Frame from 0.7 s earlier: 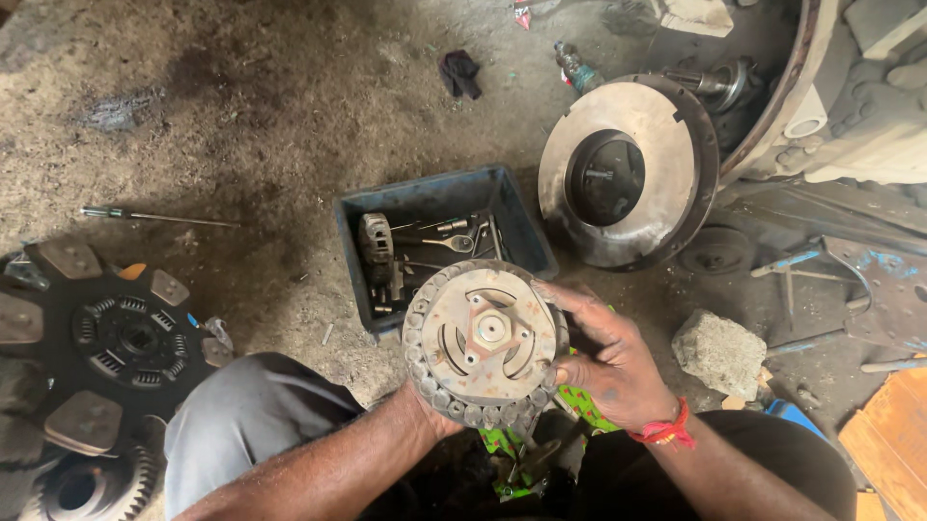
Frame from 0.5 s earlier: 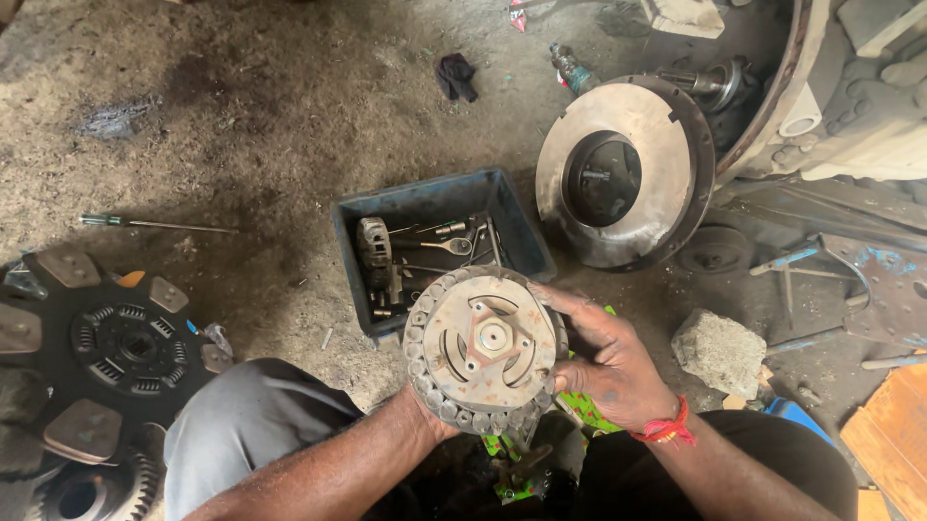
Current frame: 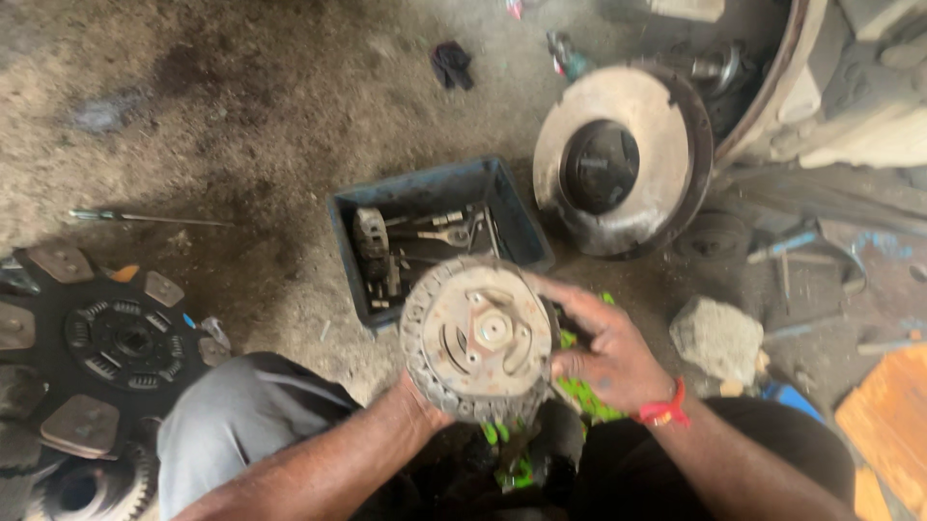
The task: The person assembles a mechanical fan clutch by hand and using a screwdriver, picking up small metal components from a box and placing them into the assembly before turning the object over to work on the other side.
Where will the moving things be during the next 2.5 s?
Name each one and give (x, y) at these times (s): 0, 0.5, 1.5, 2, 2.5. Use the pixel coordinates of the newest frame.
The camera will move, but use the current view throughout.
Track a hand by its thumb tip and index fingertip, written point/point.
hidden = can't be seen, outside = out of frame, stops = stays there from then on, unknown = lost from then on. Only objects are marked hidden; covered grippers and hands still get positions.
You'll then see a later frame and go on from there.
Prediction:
round metal fan clutch: (479, 339) (483, 329) (481, 373) stops
left hand: (453, 274)/(506, 266) (431, 300)/(455, 308) (443, 368)/(442, 394) (441, 355)/(443, 369) (457, 369)/(462, 371)
right hand: (540, 367)/(528, 281) (531, 306)/(493, 301) (548, 395)/(553, 396) (541, 383)/(548, 373) (534, 387)/(529, 370)

